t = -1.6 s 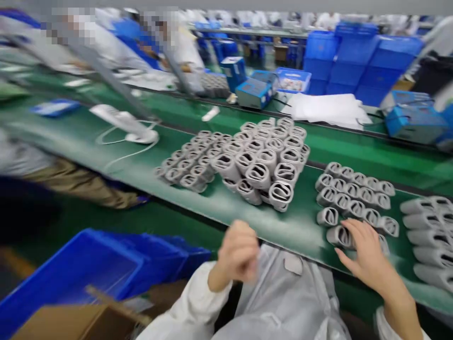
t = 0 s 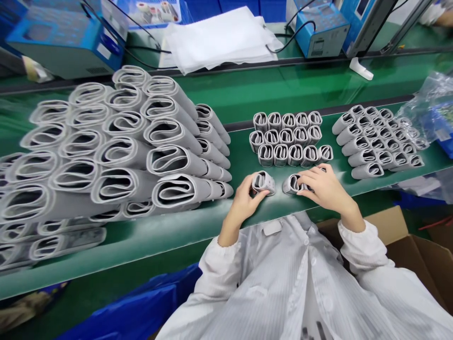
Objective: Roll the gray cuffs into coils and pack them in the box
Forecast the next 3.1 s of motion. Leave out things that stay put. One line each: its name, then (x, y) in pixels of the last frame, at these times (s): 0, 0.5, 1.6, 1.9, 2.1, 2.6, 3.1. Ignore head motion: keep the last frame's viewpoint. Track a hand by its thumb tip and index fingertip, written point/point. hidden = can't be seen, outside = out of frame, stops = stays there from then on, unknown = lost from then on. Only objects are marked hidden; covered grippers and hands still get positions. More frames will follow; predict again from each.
left hand: (267, 190)/(263, 174) (274, 197)/(269, 173) (265, 185)/(259, 170) stops
right hand: (298, 190)/(299, 186) (302, 192)/(302, 179) (317, 175)/(309, 167) (317, 174)/(309, 168) (317, 174)/(309, 168) (319, 174)/(309, 168) (313, 180)/(309, 169)

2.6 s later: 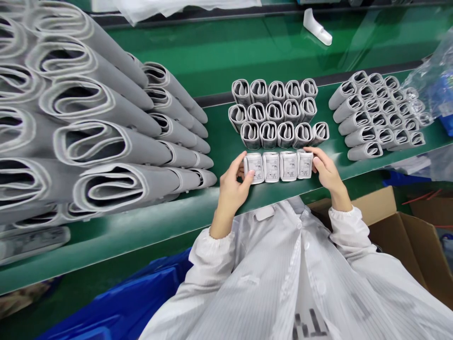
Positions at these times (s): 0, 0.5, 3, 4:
row of four gray coiled cuffs: (278, 167) (279, 166) (285, 153) (281, 156)
black smartphone: hidden hidden (225, 242) (214, 235)
left hand: (253, 170)/(245, 153) (252, 170)/(244, 154) (227, 238)/(233, 231) (190, 224)/(222, 218)
right hand: (313, 156)/(303, 149) (307, 163)/(303, 151) (316, 159)/(317, 148) (323, 156)/(323, 145)

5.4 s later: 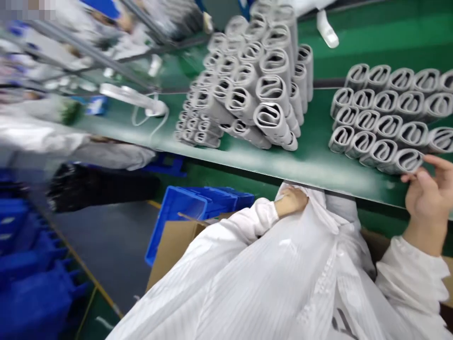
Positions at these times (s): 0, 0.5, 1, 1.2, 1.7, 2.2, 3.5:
cluster of gray coiled cuffs: (393, 102) (393, 102) (393, 102) (393, 102) (390, 112) (387, 113) (370, 130)
left hand: (318, 197)/(316, 202) (325, 208)/(315, 201) (332, 171)/(333, 161) (329, 161)/(325, 145) (354, 178)/(346, 157) (372, 154)/(350, 123) (336, 130)/(329, 111)

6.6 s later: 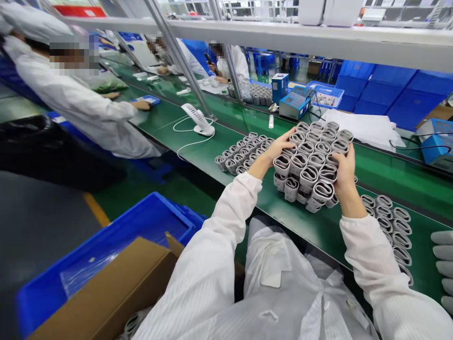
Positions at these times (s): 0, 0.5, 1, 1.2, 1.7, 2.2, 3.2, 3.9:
bundle of gray coiled cuffs: (313, 157) (130, 231) (157, 322) (163, 308) (169, 301) (170, 302) (178, 292) (172, 295)
left hand: (293, 146)/(296, 127) (44, 266)/(50, 227) unknown

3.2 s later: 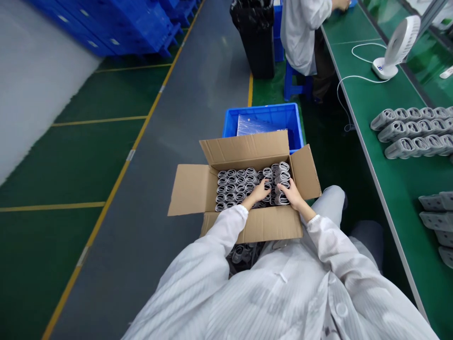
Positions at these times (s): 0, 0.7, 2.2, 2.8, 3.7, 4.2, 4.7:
left hand: (273, 188)/(269, 181) (260, 177)/(258, 176) (272, 198)/(273, 180) (338, 196)/(340, 186) outside outside outside
right hand: (278, 184)/(281, 179) (260, 193)/(260, 182) (271, 201)/(269, 195) (411, 292)/(396, 277) outside outside outside

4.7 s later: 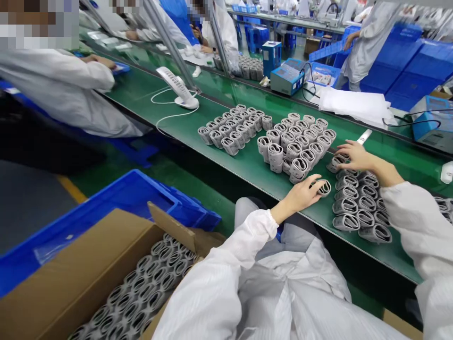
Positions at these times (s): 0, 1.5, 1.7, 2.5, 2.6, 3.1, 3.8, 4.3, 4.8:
gray coiled cuff: (323, 188) (160, 296) (158, 300) (158, 306) (160, 305) (155, 298) hidden hidden hidden
left hand: (319, 196)/(324, 187) (171, 298)/(173, 291) (164, 300)/(172, 291) (158, 301)/(166, 297) (159, 300)/(166, 297) (161, 301)/(160, 299) (246, 164)/(246, 148) (276, 162)/(285, 142) (276, 160)/(284, 140)
right hand: (335, 168)/(334, 160) (174, 291)/(176, 283) (172, 294)/(174, 287) (168, 303)/(163, 301) (168, 304)/(165, 298) (150, 308)/(158, 296) (321, 162)/(329, 153) (312, 151)/(327, 141) (313, 153)/(331, 140)

